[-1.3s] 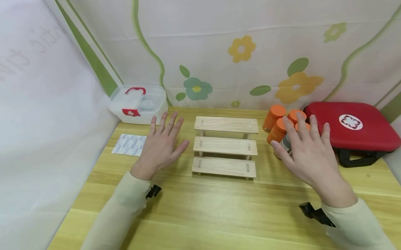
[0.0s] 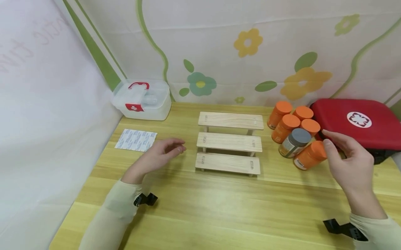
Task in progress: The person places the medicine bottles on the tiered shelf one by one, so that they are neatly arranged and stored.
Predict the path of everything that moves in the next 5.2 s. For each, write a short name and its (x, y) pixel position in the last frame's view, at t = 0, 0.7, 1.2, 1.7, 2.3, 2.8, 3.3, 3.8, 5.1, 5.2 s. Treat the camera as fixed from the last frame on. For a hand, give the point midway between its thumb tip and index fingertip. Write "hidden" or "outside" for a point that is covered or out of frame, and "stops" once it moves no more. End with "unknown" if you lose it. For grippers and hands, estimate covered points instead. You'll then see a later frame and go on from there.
orange medicine bottle: (310, 156) (312, 155) (312, 155) (312, 156) (312, 157) (312, 157) (314, 157) (315, 157) (296, 143) (294, 141)
left hand: (182, 146) (191, 157) (195, 159) stops
right hand: (329, 136) (319, 146) (318, 151) (321, 154) (321, 155) (321, 155) (323, 154) (324, 154) (306, 141) (304, 139)

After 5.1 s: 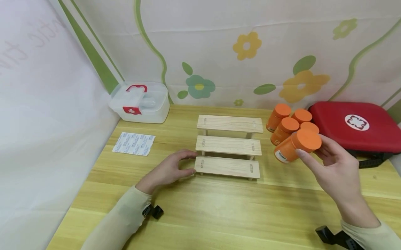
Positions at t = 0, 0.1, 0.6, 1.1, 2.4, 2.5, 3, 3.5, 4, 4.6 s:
orange medicine bottle: (296, 147) (294, 144) (282, 136) (272, 130) (247, 117) (246, 116) (237, 109) (226, 107) (217, 106) (210, 107)
right hand: (306, 144) (304, 142) (291, 135) (280, 128) (253, 113) (251, 112) (241, 103) (230, 100) (220, 99) (211, 101)

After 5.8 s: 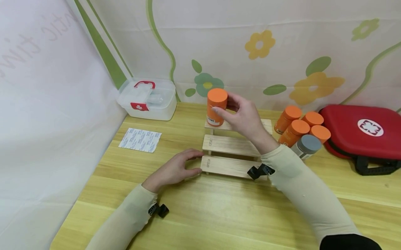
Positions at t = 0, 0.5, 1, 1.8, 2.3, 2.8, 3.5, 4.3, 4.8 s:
right hand: (216, 101) (217, 104) (230, 106) (261, 115) (280, 123) (296, 131) (323, 145) (319, 149) (310, 150)

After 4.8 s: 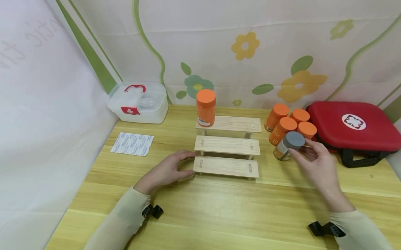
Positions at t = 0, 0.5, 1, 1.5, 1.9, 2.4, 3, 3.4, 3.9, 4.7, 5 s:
gray-capped medicine bottle: (289, 146) (287, 146) (287, 146) (287, 147) (290, 145) (294, 140) (295, 128) (290, 123) (279, 115) (263, 111) (259, 111)
right hand: (298, 146) (295, 145) (293, 144) (293, 145) (300, 143) (303, 140) (305, 128) (302, 121) (290, 113) (272, 108) (266, 107)

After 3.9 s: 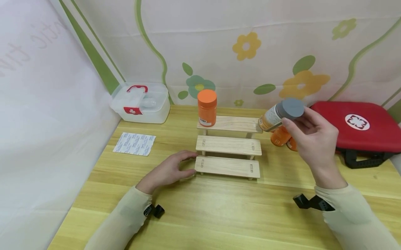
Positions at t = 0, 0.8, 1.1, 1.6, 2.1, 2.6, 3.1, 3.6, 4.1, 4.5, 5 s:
gray-capped medicine bottle: (280, 115) (264, 111) (260, 111) (256, 111) stops
orange medicine bottle: (293, 144) (293, 144) (293, 144) (293, 144) (293, 144) (293, 144) (293, 144) (293, 144) (293, 144) (293, 144) (304, 136)
right hand: (291, 113) (273, 108) (267, 107) (260, 106) (259, 106) (270, 108) (284, 115) (306, 121) (319, 128) (317, 131) (311, 132)

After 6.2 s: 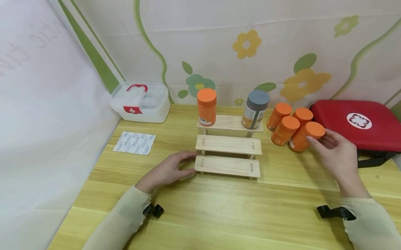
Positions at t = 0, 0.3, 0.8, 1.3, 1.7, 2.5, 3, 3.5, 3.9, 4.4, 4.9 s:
orange medicine bottle: (306, 137) (310, 137) (313, 138) (310, 139) (301, 139) (274, 139) (261, 137) (249, 134) (237, 133) (225, 133) (216, 132)
right hand: (316, 134) (320, 135) (327, 137) (324, 138) (317, 139) (295, 136) (279, 134) (266, 133) (255, 134) (242, 133) (231, 131)

